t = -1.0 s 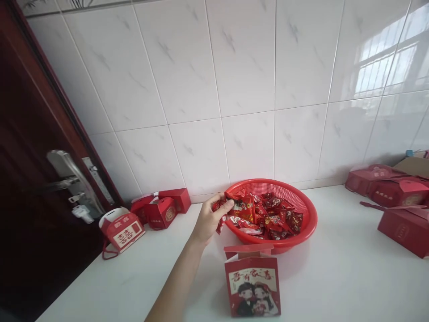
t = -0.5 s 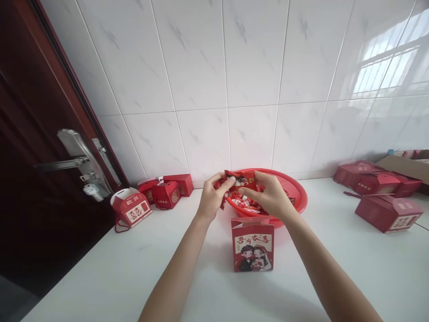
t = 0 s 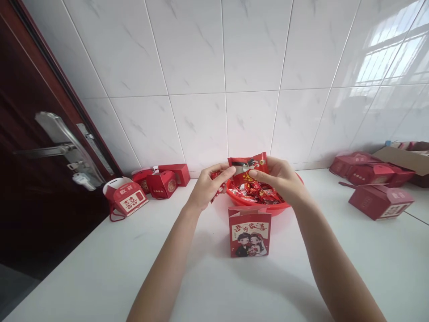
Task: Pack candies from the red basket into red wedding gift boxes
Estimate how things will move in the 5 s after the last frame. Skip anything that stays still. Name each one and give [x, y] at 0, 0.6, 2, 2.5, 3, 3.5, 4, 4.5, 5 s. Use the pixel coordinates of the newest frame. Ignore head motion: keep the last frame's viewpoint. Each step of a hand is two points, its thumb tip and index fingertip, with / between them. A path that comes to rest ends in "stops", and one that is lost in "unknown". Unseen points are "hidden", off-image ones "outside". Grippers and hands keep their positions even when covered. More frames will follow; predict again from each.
red gift box with bride and groom picture: [250, 234] [252, 233] [254, 242] [254, 240] [254, 233] [254, 233] [254, 232] [256, 238] [256, 241]
large red snack packet: [247, 167] [260, 187] [256, 215] hidden hidden hidden hidden hidden hidden
red candy packet with white dots: [217, 185] hidden [231, 210] [232, 208] [234, 197] [251, 191] [253, 200] [252, 203] hidden
left hand: [240, 170]/[235, 179] [246, 217]/[244, 222] [239, 229]/[245, 220] [242, 225]/[248, 214] [241, 181]/[251, 176] [237, 179]/[243, 179] [241, 208]/[245, 215] [244, 230]/[247, 216] [246, 236]/[250, 215]
right hand: [250, 173]/[245, 168] [259, 193]/[258, 192] [259, 218]/[247, 220] [255, 215]/[250, 223] [241, 199]/[243, 204] [255, 189]/[261, 193] [259, 198]/[259, 199] [260, 200]/[259, 201] [257, 205]/[254, 208]

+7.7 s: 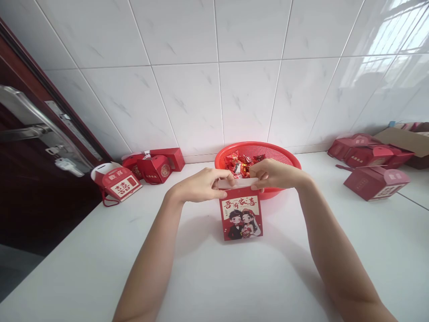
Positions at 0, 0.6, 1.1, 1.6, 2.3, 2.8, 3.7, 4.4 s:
red gift box with bride and groom picture: [241, 214] [233, 184] [241, 179] [241, 180] [244, 183] [245, 185] [246, 186] [251, 230]
left hand: [229, 196]/[232, 190] [222, 153]/[214, 144] [231, 158]/[228, 151] [233, 159]/[228, 162] [235, 160]/[225, 167] [236, 162]/[227, 168] [236, 166]/[227, 170] [236, 209]/[238, 204]
right hand: [253, 188]/[266, 180] [252, 172]/[239, 162] [257, 164]/[251, 159] [257, 166]/[250, 160] [259, 168]/[262, 166] [258, 168]/[265, 168] [259, 170]/[270, 172] [261, 208]/[259, 206]

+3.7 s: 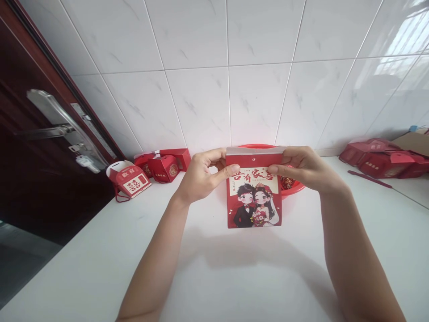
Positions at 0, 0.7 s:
red gift box with bride and groom picture: [254, 190] [257, 234]
left hand: [245, 169]/[235, 173] [242, 212]/[244, 207]
right hand: [268, 174]/[278, 176] [268, 212]/[266, 210]

